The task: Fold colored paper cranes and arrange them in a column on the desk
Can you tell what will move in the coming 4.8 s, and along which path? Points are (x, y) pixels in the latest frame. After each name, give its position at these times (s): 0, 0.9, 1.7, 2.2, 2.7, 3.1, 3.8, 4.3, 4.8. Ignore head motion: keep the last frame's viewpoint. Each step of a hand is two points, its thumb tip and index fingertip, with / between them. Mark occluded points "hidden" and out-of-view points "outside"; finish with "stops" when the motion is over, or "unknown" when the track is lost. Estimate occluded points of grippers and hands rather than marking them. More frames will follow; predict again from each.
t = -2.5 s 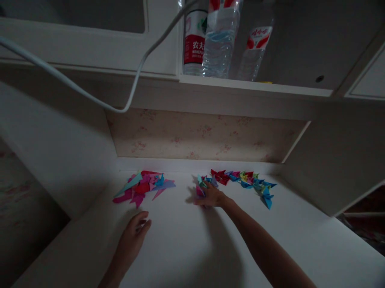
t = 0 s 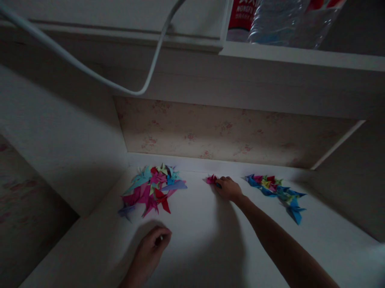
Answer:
bunch of red and blue cranes: (215, 182) (170, 173) hidden hidden hidden hidden hidden hidden hidden
bunch of yellow, red and blue cranes: (266, 185) (266, 185) (266, 185) (236, 183) (199, 180) (166, 178) hidden hidden hidden
large blue paper crane: (295, 211) (295, 211) (295, 211) (295, 211) (295, 211) (295, 211) (277, 204) (265, 200) (263, 203)
small blue paper crane: (200, 210) (200, 210) (200, 210) (200, 210) (200, 210) (200, 210) (200, 210) (205, 204) (211, 201)
bunch of teal and green cranes: hidden hidden hidden hidden (274, 198) (274, 198) (274, 198) (274, 195) (256, 197)
left hand: (171, 233)/(172, 239) (171, 239)/(172, 241) (168, 233)/(169, 234) (168, 232)/(169, 233) (170, 235)/(173, 238) (169, 238)/(175, 239) (210, 242)/(213, 229) (211, 211)/(211, 205) (212, 208)/(217, 201)
right hand: (216, 186)/(215, 183) (170, 179)/(169, 169) unknown

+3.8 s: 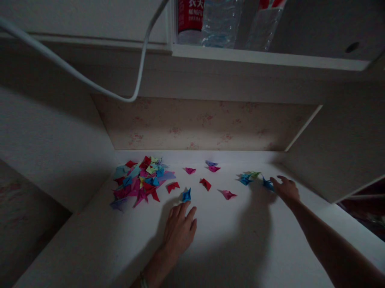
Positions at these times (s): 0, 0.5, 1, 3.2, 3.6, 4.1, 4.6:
large blue paper crane: (252, 182) (245, 181) (242, 183) hidden (246, 205) (240, 205) (195, 199)
small blue paper crane: (186, 195) (191, 190) (196, 187) hidden hidden hidden hidden
bunch of teal and green cranes: (247, 178) (246, 175) (230, 177) (183, 187) (159, 175) hidden hidden
left hand: (194, 219)/(197, 209) (196, 195)/(196, 190) (196, 192)/(201, 186) (145, 174)/(138, 162) (151, 201)/(149, 188) (160, 191)/(158, 179) (159, 209)/(156, 196)

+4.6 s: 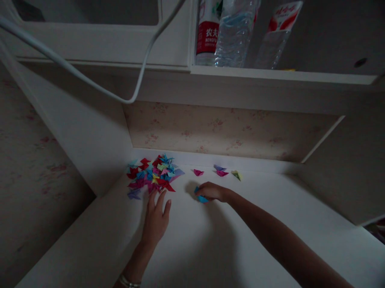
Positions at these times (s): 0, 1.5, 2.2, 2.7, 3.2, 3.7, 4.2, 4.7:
small magenta paper crane: (221, 174) (221, 174) (221, 174) (221, 174) (184, 183) (183, 182) (182, 187) (175, 185)
small lavender paper crane: (219, 168) (200, 166) (185, 175) hidden hidden hidden hidden hidden
left hand: (168, 201)/(166, 190) (173, 209)/(173, 208) (170, 209)/(173, 208) (169, 209)/(172, 206) (170, 209)/(173, 207) stops
right hand: (196, 193)/(198, 196) (194, 173)/(198, 166) (188, 181)/(185, 179) (163, 168)/(160, 163) (182, 189)/(182, 173) (184, 189)/(183, 177) (181, 184)/(185, 184) (170, 182)/(170, 184)

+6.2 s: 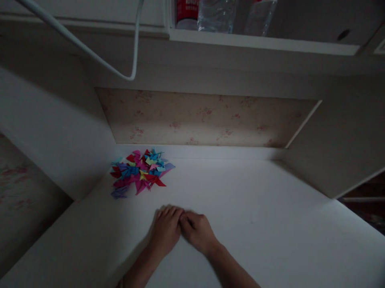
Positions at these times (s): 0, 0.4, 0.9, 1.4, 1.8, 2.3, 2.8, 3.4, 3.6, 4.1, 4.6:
right hand: (183, 217)/(179, 224) (183, 213)/(177, 220) (182, 216)/(178, 224) (182, 218)/(173, 219) (182, 217)/(175, 219) (181, 219)/(180, 221) (181, 219)/(178, 221) (181, 218)/(179, 222) (181, 218)/(179, 222) (181, 216)/(177, 219) (154, 194)/(152, 183)

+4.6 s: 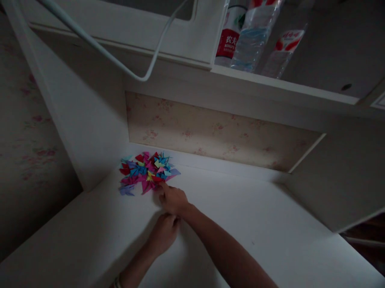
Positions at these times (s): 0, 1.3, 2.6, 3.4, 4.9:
large red paper crane: (159, 182) (179, 207) (191, 195) (188, 214) (183, 219)
large magenta paper crane: hidden (168, 191) (159, 191) stops
left hand: (178, 218)/(182, 224) (171, 202)/(172, 202) (173, 207)/(171, 200) (182, 214)/(182, 208) (182, 218)/(180, 220)
right hand: (161, 196)/(160, 184) (184, 194)/(184, 202) (201, 198)/(198, 198) (200, 212)/(198, 220) (187, 223)/(189, 220)

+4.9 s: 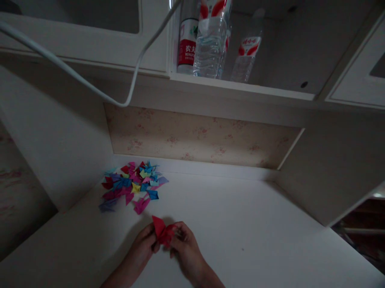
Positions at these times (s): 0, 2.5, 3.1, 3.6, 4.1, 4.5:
large red paper crane: (164, 233) (214, 179) (215, 182) stops
large magenta paper crane: (141, 206) (141, 206) (141, 206) (139, 205) (162, 218) (177, 226)
left hand: (163, 232)/(162, 235) (170, 225)/(169, 237) (162, 225)/(163, 230) (141, 207)/(136, 205) (157, 221)/(156, 223) (180, 230)/(178, 223)
right hand: (166, 238)/(171, 234) (216, 184)/(216, 181) (218, 212)/(218, 210) (188, 273)/(186, 273) (178, 269)/(175, 270) (181, 233)/(178, 229)

